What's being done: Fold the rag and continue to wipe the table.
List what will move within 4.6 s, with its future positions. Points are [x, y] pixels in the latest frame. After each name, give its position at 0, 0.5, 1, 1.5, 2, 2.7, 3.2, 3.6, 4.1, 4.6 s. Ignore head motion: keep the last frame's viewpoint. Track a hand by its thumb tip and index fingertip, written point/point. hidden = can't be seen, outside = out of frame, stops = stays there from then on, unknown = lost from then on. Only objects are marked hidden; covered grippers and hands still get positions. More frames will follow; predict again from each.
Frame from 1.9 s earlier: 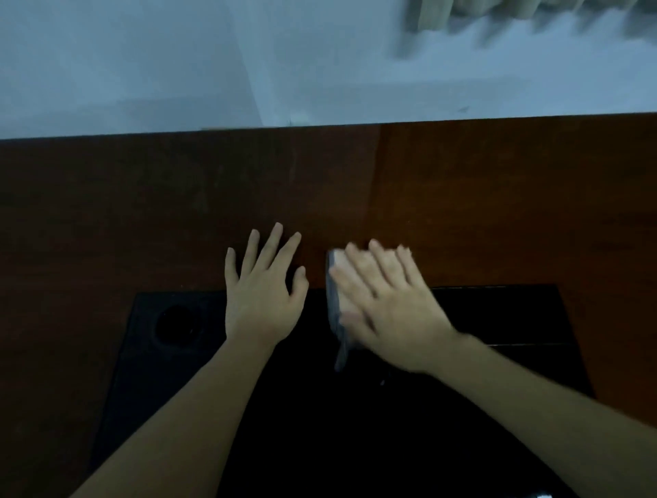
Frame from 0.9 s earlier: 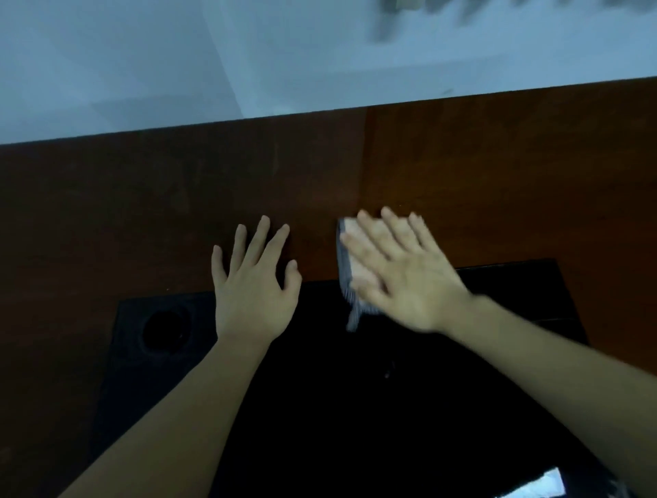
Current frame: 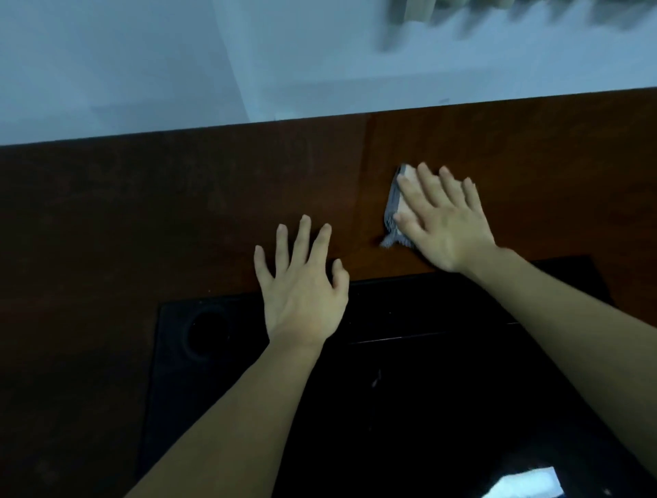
pale pink rag with gray trim: [426, 207] [444, 298] [448, 244] [466, 220] [498, 299] [482, 301] [462, 220] [487, 254] [491, 289] [486, 212]
left hand: [335, 257]/[323, 219] [336, 257]/[324, 219] [338, 256]/[325, 220] [359, 253]/[342, 214] [386, 242]/[368, 206] stops
right hand: [399, 212]/[403, 175] [418, 312]/[410, 264] [427, 250]/[424, 207] [442, 226]/[435, 186] [476, 323]/[449, 275] [461, 329]/[436, 281] [437, 228]/[432, 189] [461, 263]/[450, 218] [460, 300]/[452, 254] [463, 214]/[463, 177]

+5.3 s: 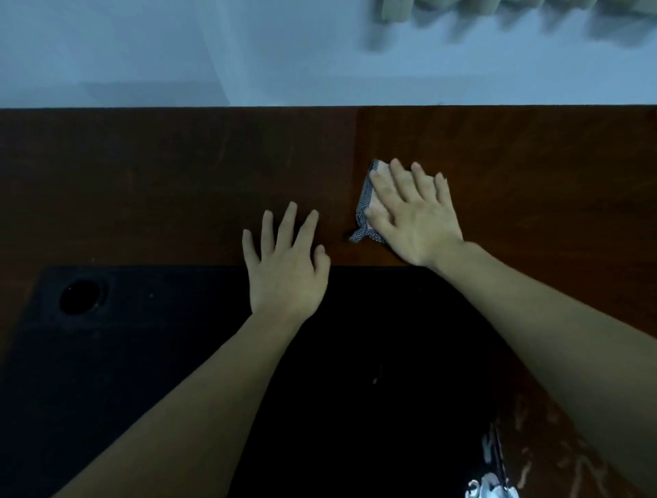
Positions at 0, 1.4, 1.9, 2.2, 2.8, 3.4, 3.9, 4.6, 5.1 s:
pale pink rag with gray trim: [400, 203] [418, 227] [428, 303] [435, 216] [466, 295] [483, 323] [505, 282] [529, 274] [515, 204]
left hand: [319, 243]/[312, 205] [317, 244]/[310, 206] [319, 243]/[311, 205] [318, 242]/[312, 204] [321, 245]/[315, 206] [359, 246]/[354, 204] [420, 246]/[409, 208] stops
right hand: [371, 209]/[377, 171] [391, 234]/[388, 192] [397, 318]/[392, 271] [408, 218]/[412, 181] [436, 299]/[434, 248] [454, 338]/[441, 284] [480, 291]/[466, 244] [507, 283]/[487, 237] [490, 208]/[487, 170]

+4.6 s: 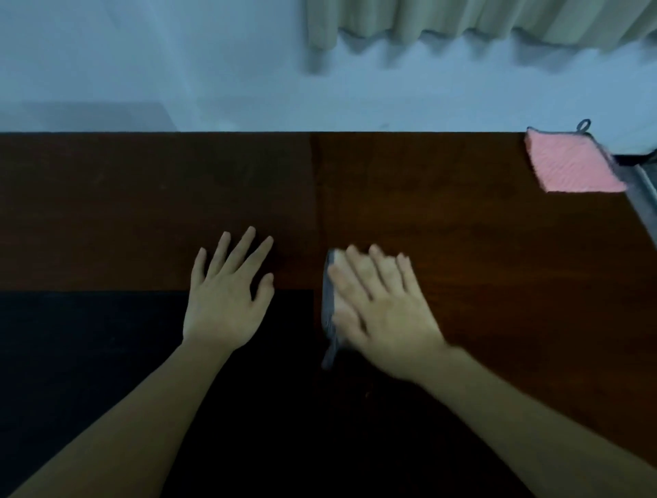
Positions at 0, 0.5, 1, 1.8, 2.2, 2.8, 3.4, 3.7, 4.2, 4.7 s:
pale pink rag with gray trim: [365, 298] [371, 228] [357, 322] [350, 311] [372, 265] [402, 235] [439, 267] [444, 240] [461, 227] [453, 347]
left hand: [268, 270]/[267, 235] [267, 271]/[267, 235] [267, 273]/[267, 234] [268, 271]/[267, 233] [269, 272]/[267, 233] [273, 273]/[273, 239] [363, 260]/[360, 225] stops
right hand: [338, 308]/[334, 262] [344, 233]/[350, 196] [328, 331]/[329, 283] [328, 319]/[328, 269] [346, 265]/[356, 227] [376, 240]/[380, 203] [416, 269]/[408, 226] [422, 244]/[421, 206] [439, 231]/[439, 193] [420, 357]/[422, 309]

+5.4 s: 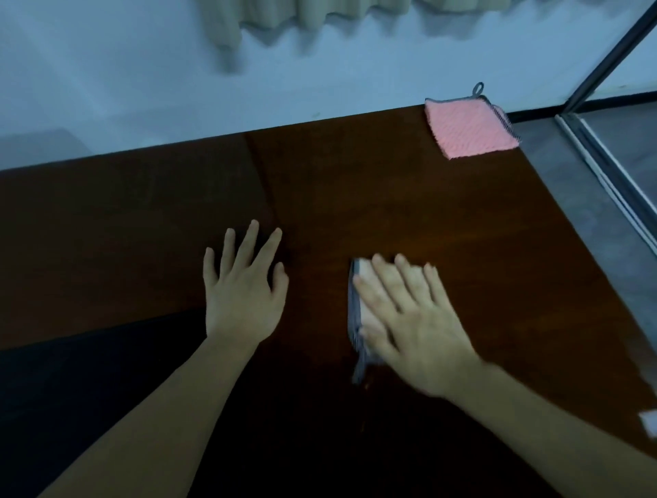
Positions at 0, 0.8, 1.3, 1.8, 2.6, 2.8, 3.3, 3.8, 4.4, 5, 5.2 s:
pale pink rag with gray trim: [391, 310] [445, 296] [436, 235] [450, 208] [468, 206] [468, 260] [504, 199] [515, 269] [543, 265] [530, 230] [551, 278]
left hand: [280, 261]/[274, 224] [356, 243]/[346, 209] stops
right hand: [365, 321]/[361, 275] [417, 314]/[403, 273] [415, 241]/[408, 206] [430, 213]/[422, 177] [448, 210]/[440, 176] [445, 266]/[436, 226] [477, 199]/[479, 167] [490, 273]/[484, 237] [518, 263]/[519, 227] [504, 225]/[508, 192] [524, 276]/[530, 234]

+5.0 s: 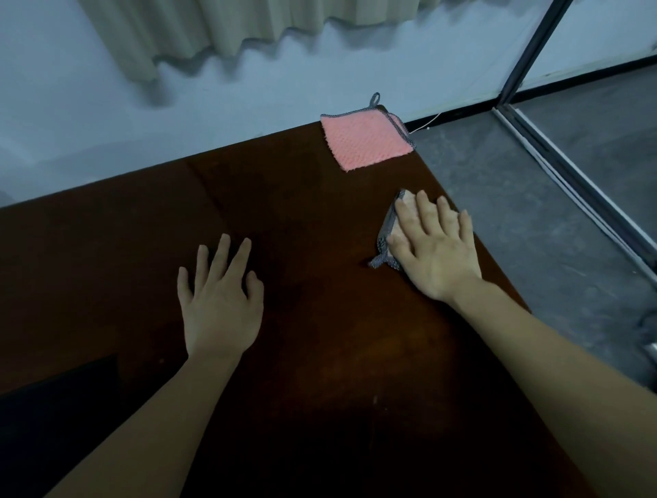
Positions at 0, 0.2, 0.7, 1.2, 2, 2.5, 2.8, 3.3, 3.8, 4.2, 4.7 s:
pale pink rag with gray trim: [422, 232] [440, 279] [434, 250] [437, 282] [456, 253] [415, 358] [443, 270] [436, 314] [411, 392] [434, 279] [380, 402]
left hand: [251, 271]/[240, 236] [251, 271]/[240, 236] [251, 270]/[240, 235] [251, 271]/[241, 236] [275, 317]/[281, 274] [274, 314]/[282, 273] stops
right hand: [394, 232]/[401, 197] [412, 281]/[420, 237] [408, 250]/[416, 212] [413, 283]/[417, 238] [431, 251]/[439, 215] [395, 368]/[393, 302] [418, 269]/[428, 230] [412, 316]/[417, 270] [385, 410]/[384, 333] [405, 280]/[415, 239] [355, 412]/[352, 348]

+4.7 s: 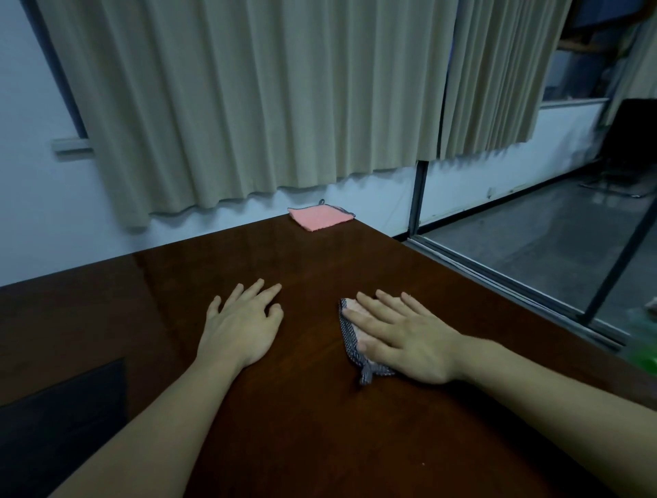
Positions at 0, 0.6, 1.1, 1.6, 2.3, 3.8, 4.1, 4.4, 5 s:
pale pink rag with gray trim: [378, 335] [367, 348] [349, 286] [344, 328] [323, 368] [231, 425] [234, 348] outside outside
left hand: [279, 298]/[279, 279] [276, 296]/[277, 281] [226, 349]/[233, 321] [225, 352]/[232, 324] [225, 353]/[230, 323] [43, 461]/[64, 408] [41, 462]/[66, 407] outside/[27, 409] outside
right hand: [359, 341]/[344, 305] [345, 357]/[330, 316] [327, 288]/[331, 266] [321, 332]/[315, 298] [298, 380]/[289, 331] [190, 453]/[197, 380] [202, 358]/[211, 319] outside/[60, 466] outside

